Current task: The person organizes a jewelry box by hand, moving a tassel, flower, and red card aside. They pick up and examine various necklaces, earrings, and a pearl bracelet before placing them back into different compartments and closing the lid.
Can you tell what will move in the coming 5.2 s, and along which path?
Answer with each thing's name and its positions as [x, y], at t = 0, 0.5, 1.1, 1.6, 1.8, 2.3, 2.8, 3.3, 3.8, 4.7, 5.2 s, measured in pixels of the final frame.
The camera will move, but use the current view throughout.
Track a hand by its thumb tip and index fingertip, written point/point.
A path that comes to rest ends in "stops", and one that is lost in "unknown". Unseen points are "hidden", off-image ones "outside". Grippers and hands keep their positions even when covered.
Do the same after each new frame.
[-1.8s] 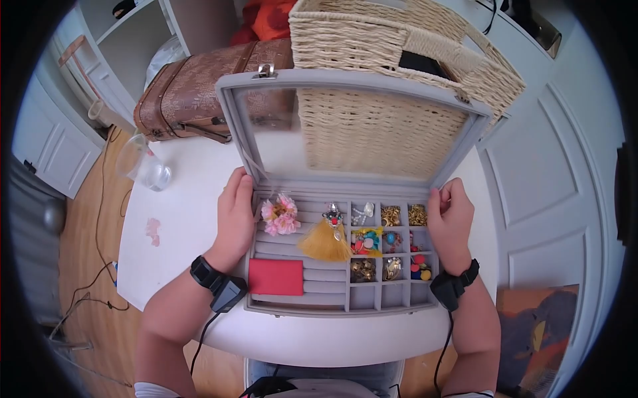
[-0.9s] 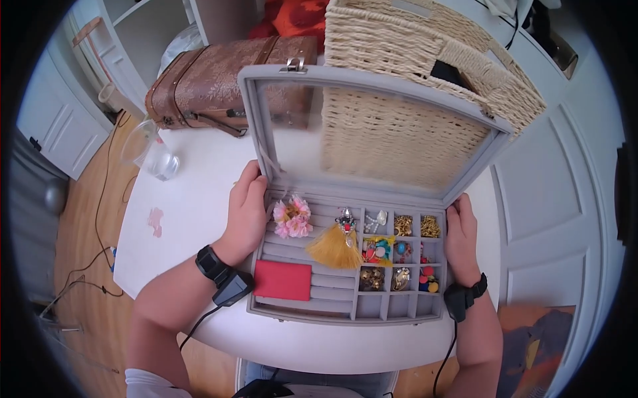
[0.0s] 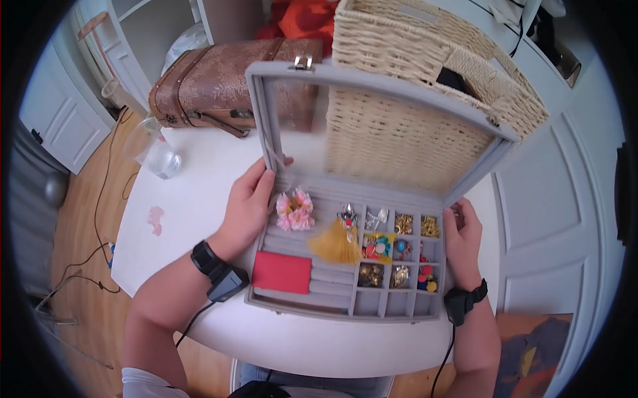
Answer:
left hand: [269, 169]/[286, 162] [273, 171]/[278, 154] [270, 182]/[275, 161] [270, 175]/[274, 166] [264, 173]/[268, 162] [261, 166]/[267, 167] [261, 170]/[268, 171] [278, 179]/[271, 171] stops
right hand: [446, 211]/[446, 199] [450, 211]/[452, 206] [452, 214]/[450, 211] [453, 218]/[450, 211] [450, 219]/[451, 211] [455, 214]/[455, 210] [451, 215]/[451, 209] [449, 219]/[452, 214] [434, 224]/[443, 224] [438, 227]/[440, 222] [433, 229]/[435, 221]

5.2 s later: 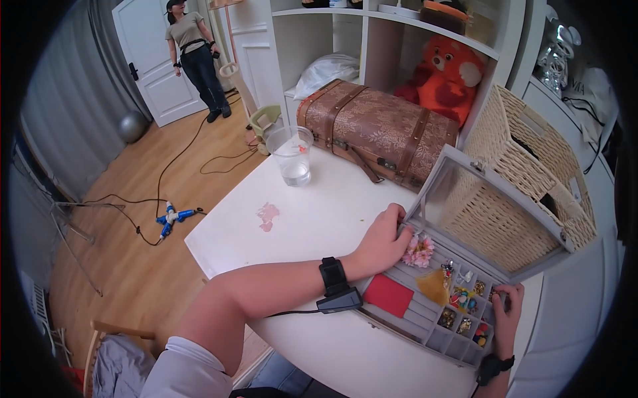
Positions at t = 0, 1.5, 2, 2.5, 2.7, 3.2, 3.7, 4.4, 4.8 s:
right hand: [493, 299]/[497, 294] [506, 295]/[508, 292] [508, 295]/[509, 291] [510, 295]/[513, 291] [510, 294]/[513, 290] [513, 295]/[514, 293] [507, 298]/[513, 293] stops

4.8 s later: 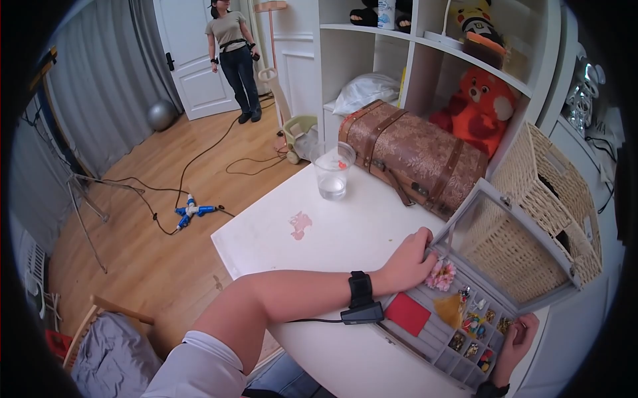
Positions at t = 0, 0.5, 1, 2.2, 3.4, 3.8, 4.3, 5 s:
left hand: [434, 253]/[428, 240] [429, 247]/[425, 237] stops

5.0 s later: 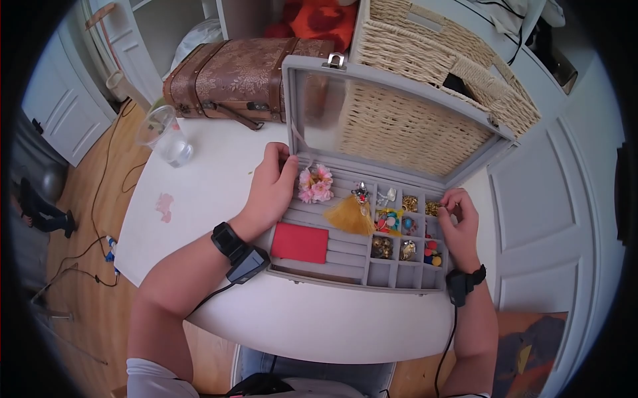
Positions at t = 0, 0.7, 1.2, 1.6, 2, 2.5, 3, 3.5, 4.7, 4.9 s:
pink flower ornament: [315, 184] [319, 179] [313, 168] [240, 161] [238, 161] stops
yellow tassel earring: [352, 211] [352, 211] [352, 211] [352, 211] [352, 211] [352, 211] [351, 220] [358, 235] [287, 210] [301, 226]
left hand: [293, 157]/[288, 155] [303, 188]/[311, 170] [293, 174]/[290, 165] [224, 162]/[225, 161] [253, 176]/[258, 161] [358, 221]/[365, 202] [355, 209]/[365, 203] [349, 220]/[364, 200] [297, 180]/[307, 178] [310, 201]/[313, 198]

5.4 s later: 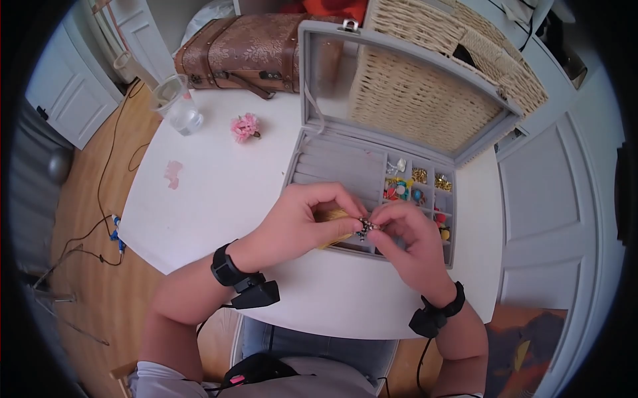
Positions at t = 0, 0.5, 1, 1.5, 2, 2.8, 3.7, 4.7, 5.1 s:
yellow tassel earring: [342, 221] [357, 234] [353, 235] [355, 237] [356, 238] [372, 224] [196, 119] [193, 157] [193, 157]
red card: [311, 211] [311, 211] [311, 211] [311, 211] [311, 211] [311, 211] hidden [319, 207] [212, 106]
left hand: [353, 226]/[356, 220] [346, 215]/[345, 213] [355, 237]/[367, 228] [346, 202]/[344, 205] [326, 171]/[328, 173] [333, 212]/[355, 189] [205, 100]/[205, 105] [311, 214]/[318, 191] [204, 96]/[210, 87]
right hand: [369, 237]/[374, 216] [378, 236]/[394, 200] [376, 239]/[388, 202] [378, 241]/[387, 209] [378, 243]/[386, 214] [394, 219]/[399, 202] [473, 185]/[468, 182] [465, 176]/[462, 177] [463, 176]/[460, 179]

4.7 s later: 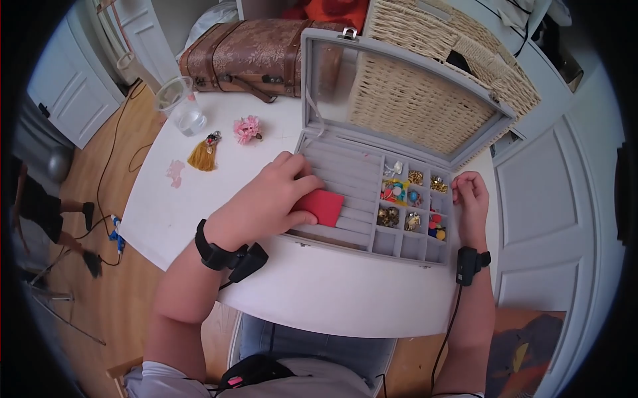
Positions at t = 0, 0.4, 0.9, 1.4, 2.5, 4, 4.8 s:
red card: [319, 206] [223, 104] [249, 188] stops
multicolored tassel earring: [394, 192] [394, 192] [394, 192] [401, 195] hidden hidden [276, 163]
left hand: [310, 213]/[318, 191] [210, 97]/[216, 89] [240, 158]/[244, 153] [386, 209]/[406, 196] [337, 157]/[344, 154] [327, 140]/[324, 131] [396, 198]/[401, 178]

